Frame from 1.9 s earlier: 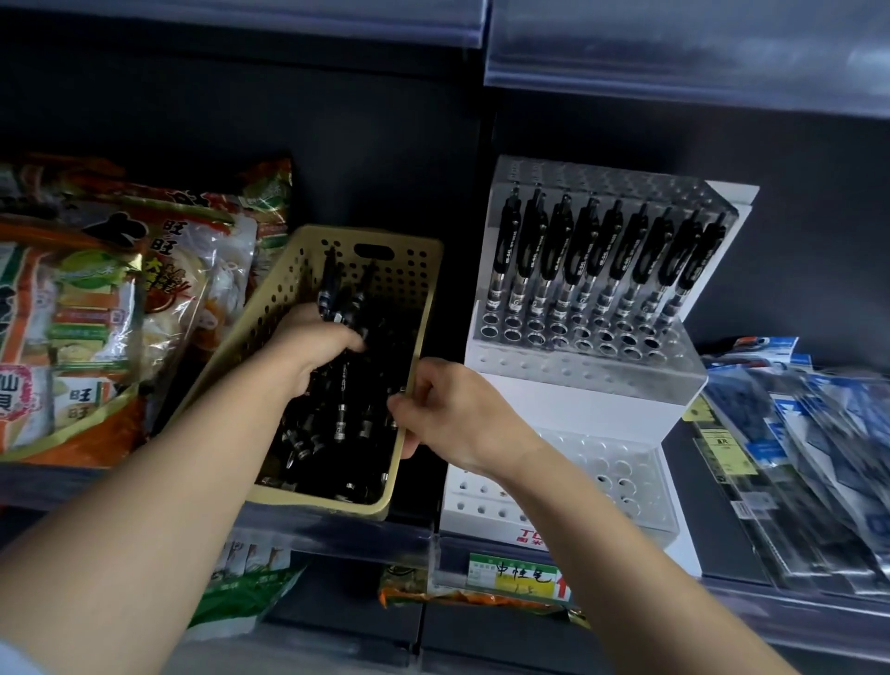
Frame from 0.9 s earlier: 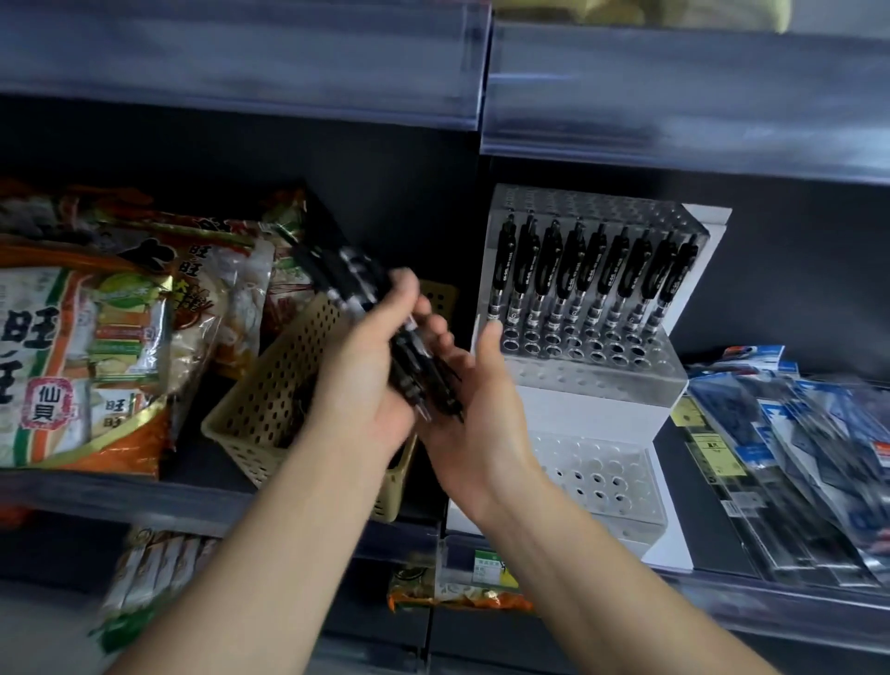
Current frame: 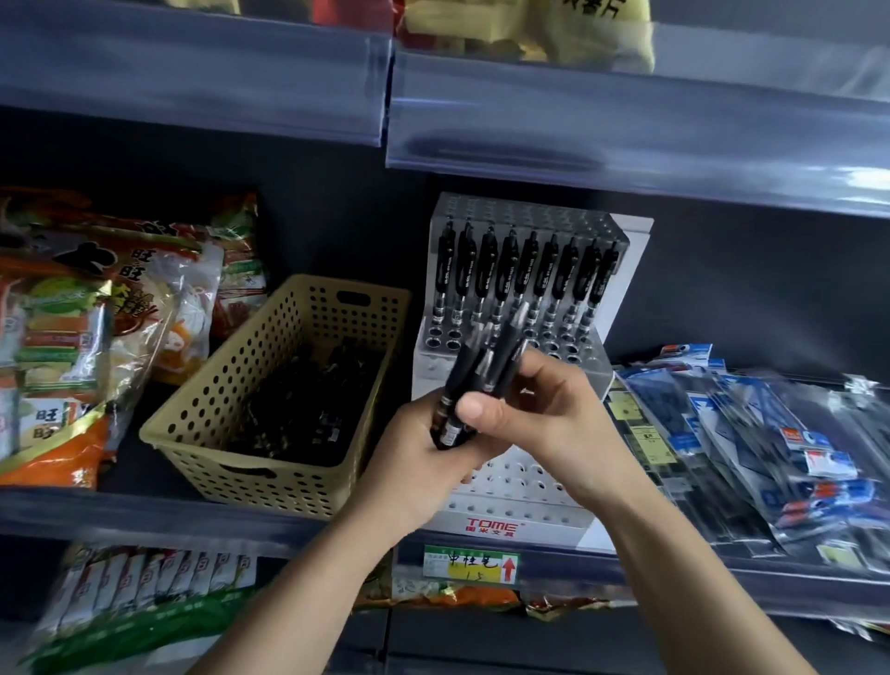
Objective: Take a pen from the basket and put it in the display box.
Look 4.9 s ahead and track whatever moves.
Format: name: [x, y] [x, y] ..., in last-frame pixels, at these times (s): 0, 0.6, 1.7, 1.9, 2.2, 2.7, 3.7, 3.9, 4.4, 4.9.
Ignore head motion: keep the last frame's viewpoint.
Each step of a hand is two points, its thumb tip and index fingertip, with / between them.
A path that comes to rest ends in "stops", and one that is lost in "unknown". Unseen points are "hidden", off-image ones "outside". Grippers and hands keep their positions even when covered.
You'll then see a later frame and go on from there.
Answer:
bunch of black pens: [476, 383] [475, 435] [407, 389] [438, 415] [433, 427] [430, 436] [414, 432] [413, 430] [418, 430] [447, 422]
black click pen: hidden hidden hidden [460, 389] [480, 375] [497, 346] [552, 271] [535, 279] [521, 290] [524, 285]
left hand: [508, 427]/[500, 424] [429, 363]/[437, 383] [426, 356]/[439, 369] [465, 378]/[474, 391] [469, 386]/[478, 395] [476, 393]/[479, 406] [449, 375]/[452, 389] [450, 376]/[451, 388] [455, 375]/[457, 385] [489, 396]/[497, 378]
right hand: [454, 406]/[466, 392] [479, 389]/[458, 467] [449, 392]/[450, 421] [459, 357]/[456, 378] [491, 345]/[493, 352] [517, 344]/[516, 337] [560, 262]/[575, 275] [539, 268]/[552, 280] [526, 272]/[529, 286] [500, 276]/[519, 318]

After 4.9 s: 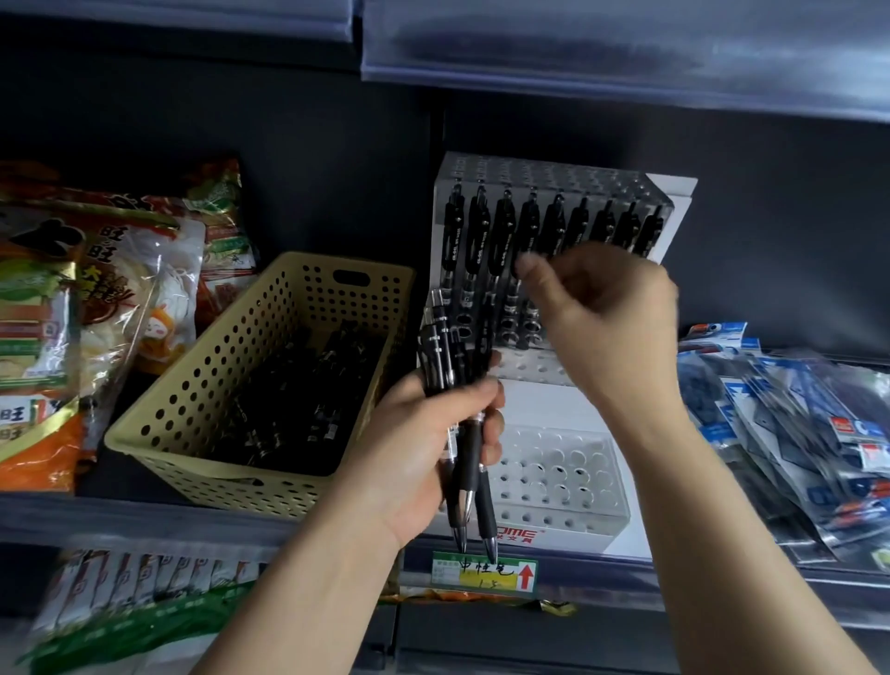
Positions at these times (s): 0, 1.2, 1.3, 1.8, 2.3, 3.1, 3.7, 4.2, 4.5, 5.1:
bunch of black pens: [456, 425] [480, 431] [477, 430] [465, 427] [463, 426] [480, 420] [480, 419] [479, 418] [481, 418] [470, 406]
black click pen: hidden [656, 238] [633, 244] [582, 264] [574, 261] [600, 251] stops
black click pen: hidden hidden hidden hidden hidden hidden [542, 331] [596, 268] [687, 226] [607, 266]
left hand: [506, 395]/[515, 372] [526, 372]/[541, 392] [523, 371]/[538, 389] [515, 371]/[525, 382] [511, 369]/[523, 381] [517, 389]/[534, 385] [525, 356]/[551, 382] [527, 358]/[545, 372] [554, 375]/[535, 365] [500, 359]/[516, 352]
right hand: [519, 250]/[542, 300] [618, 251]/[648, 258] [602, 255]/[632, 263] [567, 263]/[575, 280] [566, 256]/[570, 280] [489, 334]/[505, 366] [542, 304]/[558, 319] [611, 249]/[631, 254] [708, 209]/[712, 230] [607, 251]/[612, 262]

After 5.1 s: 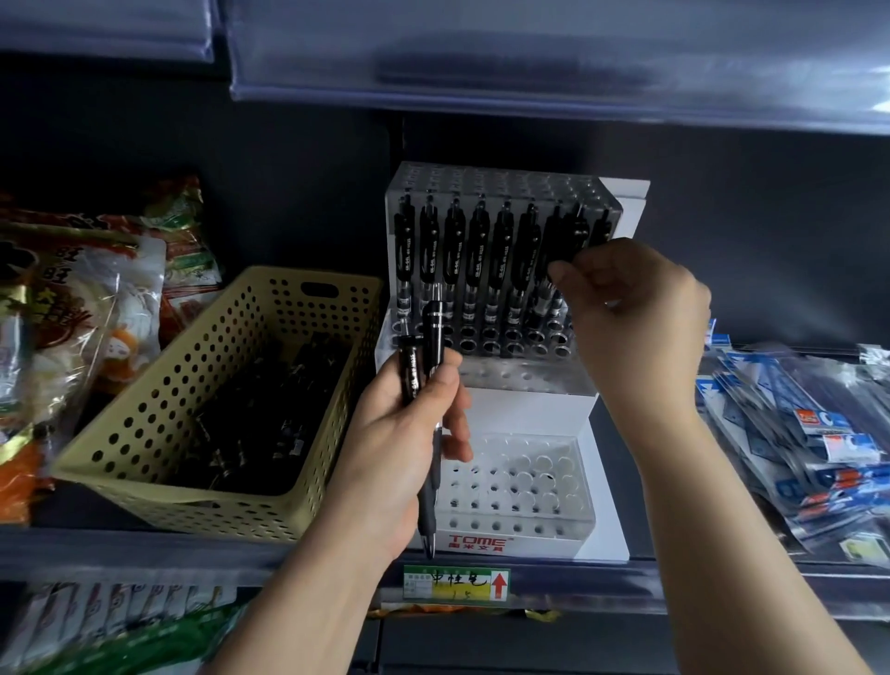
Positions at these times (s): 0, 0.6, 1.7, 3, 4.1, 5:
black click pen: hidden hidden [557, 261] [571, 272] [568, 280] [568, 280]
black click pen: hidden hidden [433, 449] [430, 440] [484, 306] [623, 261]
left hand: [454, 369]/[470, 361] [452, 365]/[468, 344] [464, 375]/[481, 380] [461, 363]/[465, 372] [481, 365]/[504, 385] [359, 364]/[355, 349]
right hand: [558, 256]/[564, 267] [548, 271]/[557, 285] [560, 245]/[584, 251] [571, 262]/[578, 279] [490, 305]/[501, 310] [642, 231]/[644, 247]

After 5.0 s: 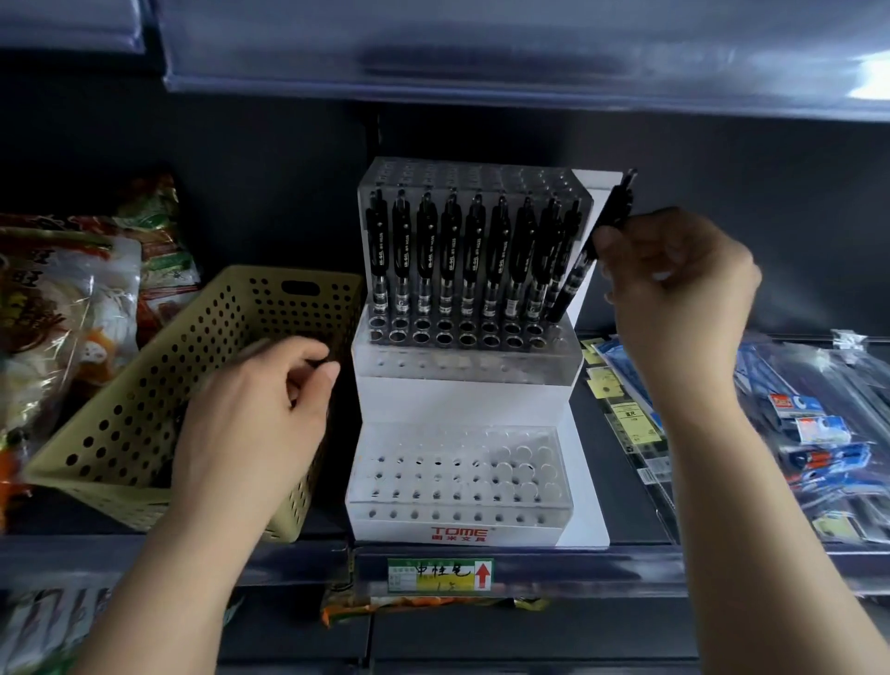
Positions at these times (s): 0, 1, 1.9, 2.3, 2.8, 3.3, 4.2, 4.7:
beige perforated basket: [209, 401] [207, 404] [174, 403] [180, 399] [189, 395] [222, 410] [194, 410] [194, 410]
black click pen: [591, 250] [563, 268] stops
bunch of black pens: hidden hidden hidden [267, 398] [261, 404] [171, 310] [155, 287] [320, 395]
left hand: [334, 360]/[331, 345] [306, 400]/[313, 430] [278, 331]/[255, 330] [304, 370]/[273, 347] [310, 399]/[302, 386] [168, 250]/[165, 266] [164, 194]/[157, 213] [392, 388]/[395, 388]
right hand: [610, 221]/[612, 237] [553, 206]/[570, 238] [283, 403]/[306, 415] [285, 402]/[305, 414] [294, 393]/[310, 410] [302, 376]/[319, 406] [324, 303]/[264, 331] [365, 281]/[309, 327]

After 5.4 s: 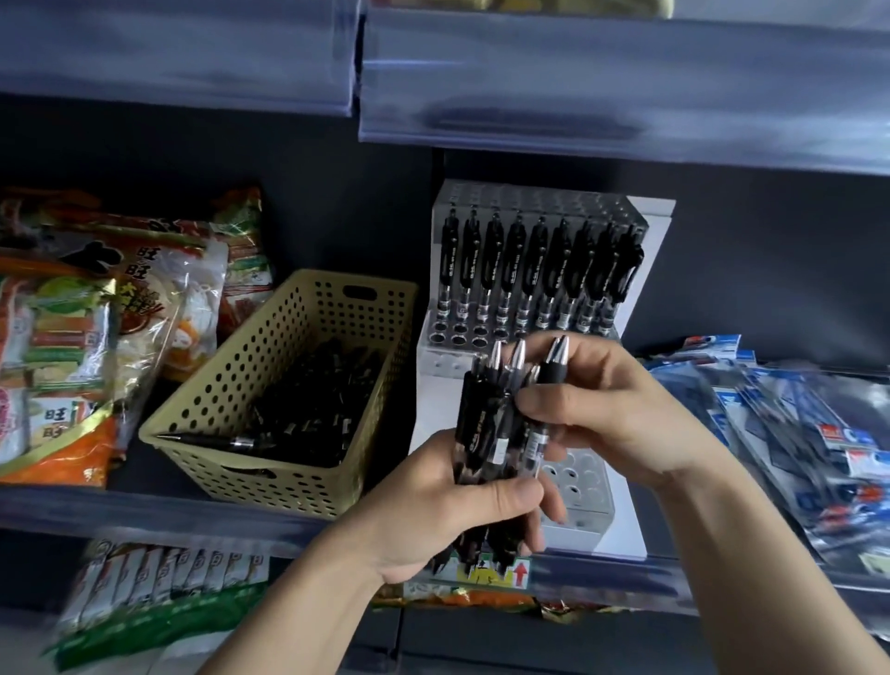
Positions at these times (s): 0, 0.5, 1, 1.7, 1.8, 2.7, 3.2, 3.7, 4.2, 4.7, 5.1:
bunch of black pens: [498, 452] [500, 470] [497, 405] [438, 395] [426, 396] [417, 406] [386, 406] [373, 411] [359, 409] [364, 406] [372, 405]
black click pen: hidden hidden hidden hidden hidden [455, 393] [459, 341] [456, 255] [425, 271] stops
left hand: [542, 480]/[556, 461] [551, 483]/[577, 476] [463, 413]/[515, 407] [448, 375]/[484, 351] [423, 360]/[459, 337] [484, 417]/[474, 402] [440, 383]/[446, 391] [421, 384]/[428, 375] [400, 393]/[412, 366] [421, 394]/[418, 384] [425, 384]/[431, 385]
right hand: [515, 419]/[502, 385] [478, 394]/[497, 408] [553, 313]/[585, 336] [472, 355]/[459, 370] [470, 375]/[449, 380] [441, 358]/[464, 399] [479, 322]/[491, 317] [480, 243]/[488, 257] [442, 258]/[451, 275] [420, 270]/[455, 287] [407, 307]/[426, 327]

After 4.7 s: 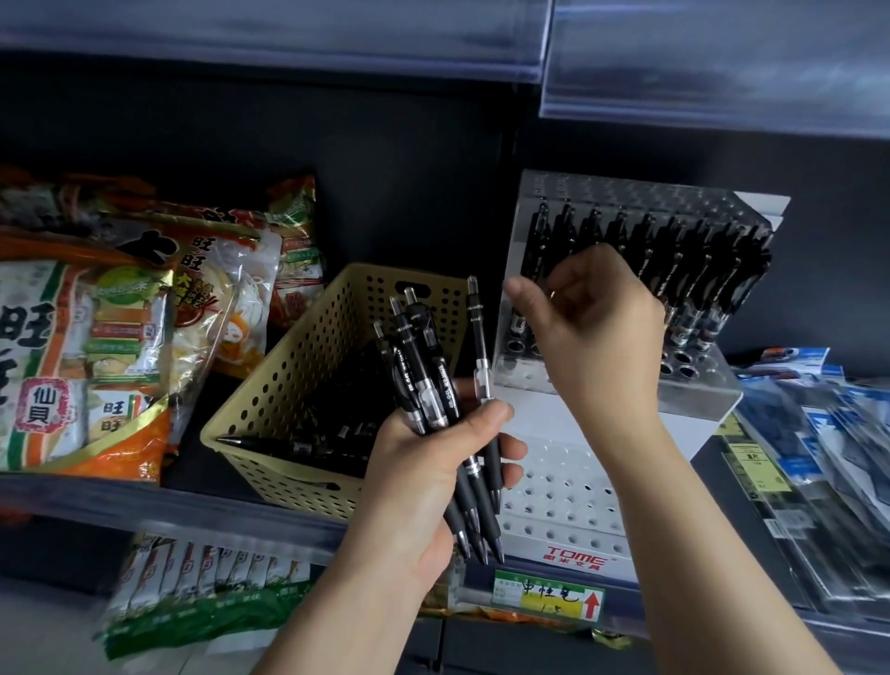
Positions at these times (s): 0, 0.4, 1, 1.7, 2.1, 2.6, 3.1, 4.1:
bunch of black pens: [445, 422] [455, 422] [469, 435] [461, 432] [456, 425] [455, 425] [454, 427] [465, 438]
black click pen: hidden [521, 341] [606, 260] [570, 277] [555, 278] [568, 262] stops
black click pen: hidden hidden hidden hidden hidden [513, 366] [591, 288] [596, 274]
left hand: [513, 413]/[502, 399] [519, 402]/[519, 402] [523, 395]/[523, 398] [501, 400]/[503, 401] [494, 398]/[500, 392] [522, 403]/[526, 382] [520, 400]/[526, 374] [506, 397]/[528, 378]
right hand: [507, 271]/[545, 292] [508, 317]/[515, 337] [620, 227]/[637, 244] [570, 263]/[578, 276] [554, 270]/[565, 284] [503, 319]/[517, 338] [616, 238]/[634, 255] [604, 238]/[620, 252]

